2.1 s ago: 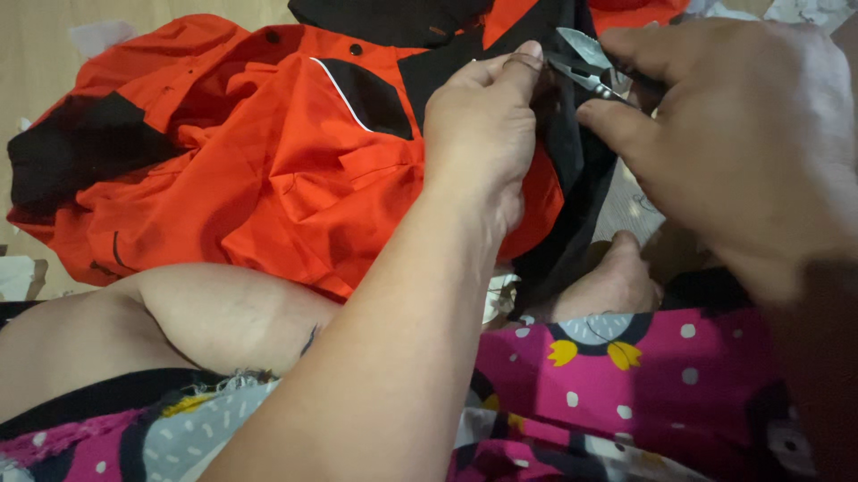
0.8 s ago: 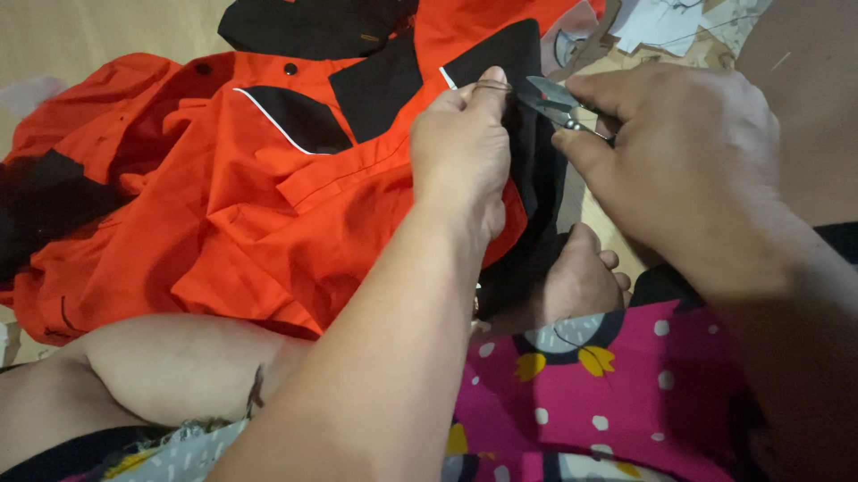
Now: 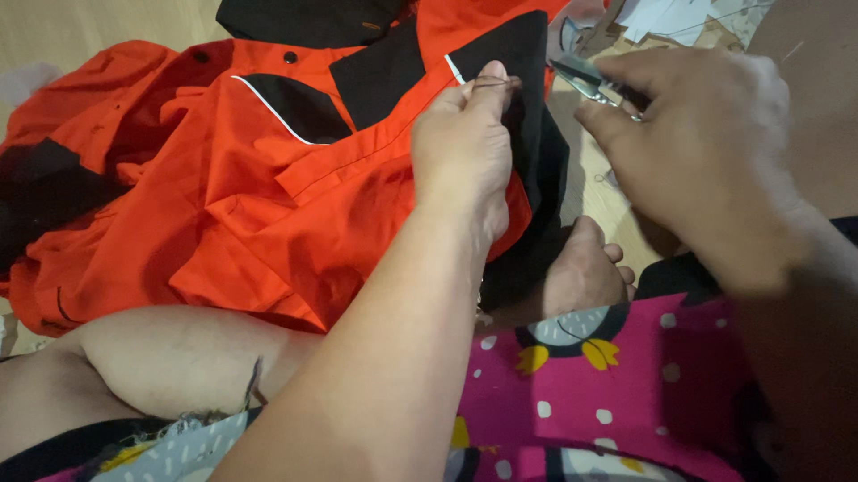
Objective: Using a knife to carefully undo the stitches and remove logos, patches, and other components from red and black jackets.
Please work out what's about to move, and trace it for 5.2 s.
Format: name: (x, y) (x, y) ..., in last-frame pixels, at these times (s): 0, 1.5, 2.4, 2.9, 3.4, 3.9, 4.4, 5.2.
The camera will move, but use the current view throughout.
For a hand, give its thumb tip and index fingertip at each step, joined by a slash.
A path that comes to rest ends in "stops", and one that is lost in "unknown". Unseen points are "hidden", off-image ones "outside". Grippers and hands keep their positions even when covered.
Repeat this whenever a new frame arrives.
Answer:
black metal thread snips: (601, 88) (616, 83) (623, 57) (620, 48) (629, 16) (608, 65) (639, 22) (599, 81)
left hand: (500, 66)/(512, 83) (556, 138)/(562, 130) (569, 148)/(555, 164) (575, 10)/(566, 38) (542, 41)/(540, 63) (536, 68)/(535, 88) (548, 30)/(550, 53) (545, 32)/(543, 54)
right hand: (580, 102)/(593, 61) (588, 127)/(585, 109) (554, 92)/(595, 86) (553, 103)/(562, 78) (575, 38)/(573, 63) (563, 87)/(572, 95) (633, 55)/(604, 63) (584, 96)/(603, 55)

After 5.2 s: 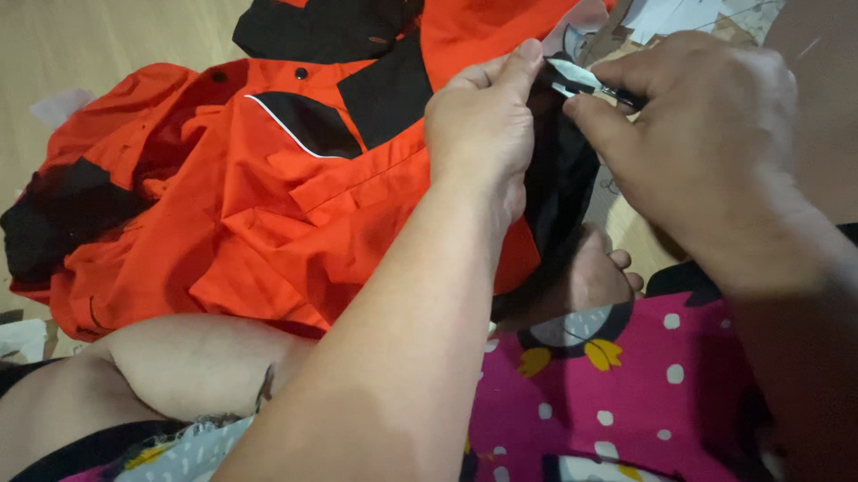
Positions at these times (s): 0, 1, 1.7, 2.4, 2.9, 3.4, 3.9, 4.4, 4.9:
black metal thread snips: (593, 86) (667, 18) (704, 4) (510, 82) (597, 35) (528, 110) (481, 167) (483, 35) hidden
red and black jacket: (282, 201) (292, 200) (261, 200) (256, 201) (256, 199) (223, 211) (243, 206) (268, 198) (264, 191)
left hand: (535, 43)/(536, 63) (487, 158)/(442, 124) (339, 123)/(346, 120) (452, 165)/(480, 128) (423, 177)/(439, 85) (258, 86)/(243, 71) (415, 204)/(368, 193) (233, 128)/(258, 154) (205, 136)/(247, 125)
right hand: (578, 101)/(597, 61) (628, 142)/(670, 121) (639, 8)/(657, 7) (448, 109)/(464, 99) (533, 22)/(537, 56) (480, 136)/(493, 134) (458, 200)/(485, 199) (399, 37)/(438, 23) unknown

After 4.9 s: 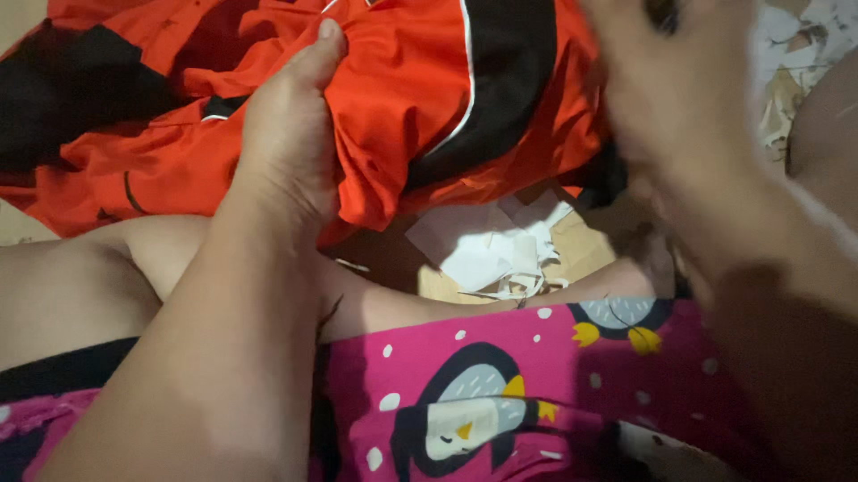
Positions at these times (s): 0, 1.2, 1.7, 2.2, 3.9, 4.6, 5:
black metal thread snips: hidden (647, 83) (616, 112) (663, 76) (584, 92) (552, 109) (527, 103)
red and black jacket: (369, 107) (331, 95) (412, 93) (445, 93) (402, 81) (389, 70) (404, 76)
left hand: (337, 26)/(373, 31) (514, 87)/(487, 133) outside/(374, 53) (497, 77)/(443, 36) unknown

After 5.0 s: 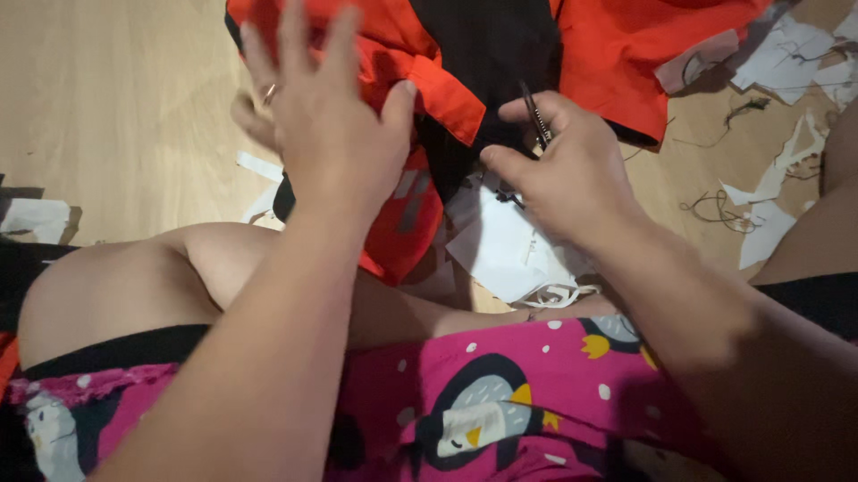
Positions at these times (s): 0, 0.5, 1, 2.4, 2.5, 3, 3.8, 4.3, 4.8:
black metal thread snips: (538, 123) (531, 92) (602, 76) (492, 25) (521, 8) (527, 40) (443, 112) (422, 113) (422, 104)
red and black jacket: (422, 100) (394, 116) (404, 105) (412, 118) (415, 119) (454, 172) (422, 156) (408, 153) (407, 152)
left hand: (402, 93)/(352, 31) (268, 29)/(274, 40) (312, 56)/(289, 103) (398, 124)/(350, 151) (392, 131)/(356, 148) (440, 57)/(443, 40) (344, 86)/(356, 97) (348, 83)/(361, 95) (351, 90)/(365, 99)
right hand: (488, 151)/(502, 123) (491, 103)/(496, 111) (548, 90)/(555, 92) (430, 48)/(432, 55) (455, 14)/(463, 37) (472, 30)/(469, 58) (436, 135)/(428, 57) (412, 136)/(433, 103) (418, 128)/(436, 94)

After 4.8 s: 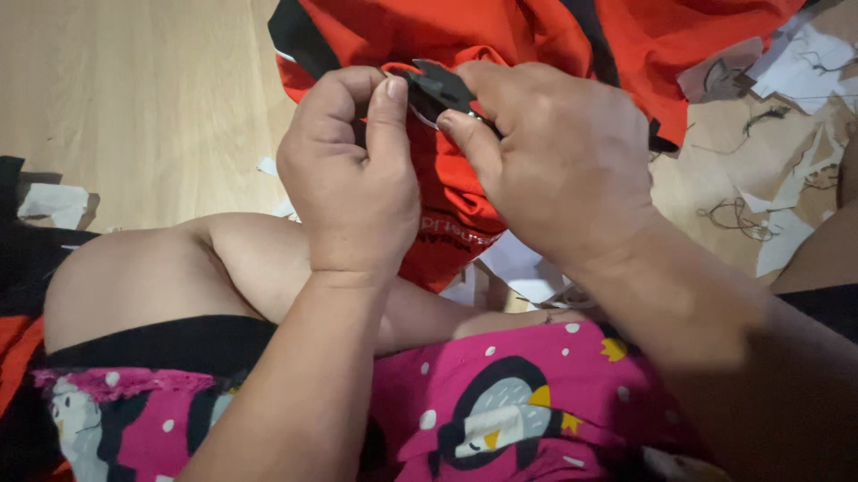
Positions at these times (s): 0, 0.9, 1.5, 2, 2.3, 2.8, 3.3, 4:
black metal thread snips: (453, 99) (763, 122) (674, 114) (427, 127) (330, 85) (306, 101) (311, 78) (302, 76)
red and black jacket: (436, 147) (451, 110) (438, 116) (413, 114) (401, 91) (390, 49) (388, 26) (389, 14)
left hand: (388, 82)/(400, 92) (733, 94)/(730, 90) outside/(307, 3) (232, 55)/(255, 78) (214, 48)/(242, 84) (209, 46)/(241, 76) (199, 44)/(240, 72) (214, 49)/(252, 76)
right hand: (449, 124)/(468, 90) (730, 114)/(706, 123) (632, 119)/(649, 81) (410, 148)/(403, 95) (330, 109)/(339, 75) (314, 122)/(365, 124) (318, 97)/(373, 113) (308, 85)/(368, 118)

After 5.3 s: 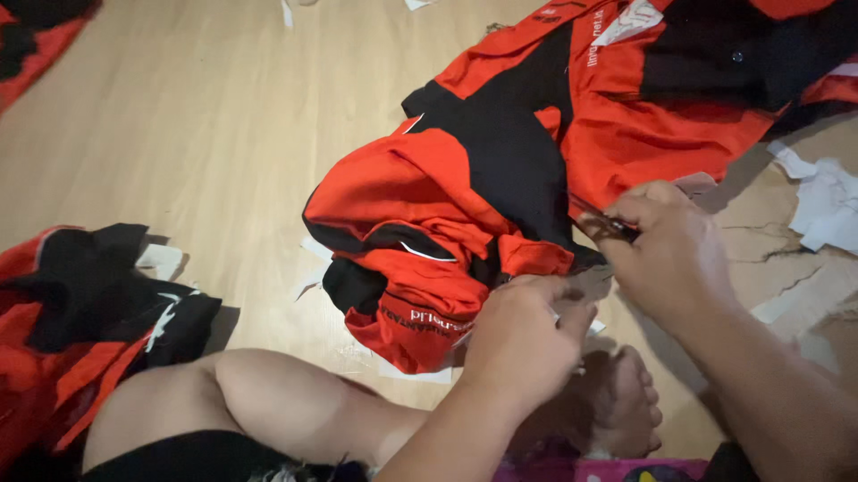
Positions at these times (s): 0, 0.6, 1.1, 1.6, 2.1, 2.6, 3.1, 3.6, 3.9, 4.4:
black metal thread snips: (610, 225) (423, 241) (478, 213) (511, 120) (635, 62) (479, 155) (506, 207) (560, 218) (517, 145) (652, 179)
red and black jacket: (436, 228) (332, 190) (351, 200) (399, 212) (401, 210) (376, 220) (402, 231) (422, 224) (396, 233) (415, 240)
left hand: (585, 304)/(575, 295) (386, 278)/(364, 231) (406, 278)/(370, 240) (338, 108)/(364, 100) (263, 129)/(293, 149) (276, 154)/(245, 144) (401, 105)/(431, 179) (452, 196)/(454, 187) (471, 224)/(466, 194) (410, 212)/(413, 240)
right hand: (579, 219)/(603, 232) (389, 266)/(403, 222) (470, 224)/(466, 206) (452, 156)/(481, 162) (557, 96)/(594, 83) (441, 195)/(451, 156) (469, 224)/(480, 190) (531, 245)/(508, 250) (476, 155)/(497, 191) (602, 170)/(598, 186)

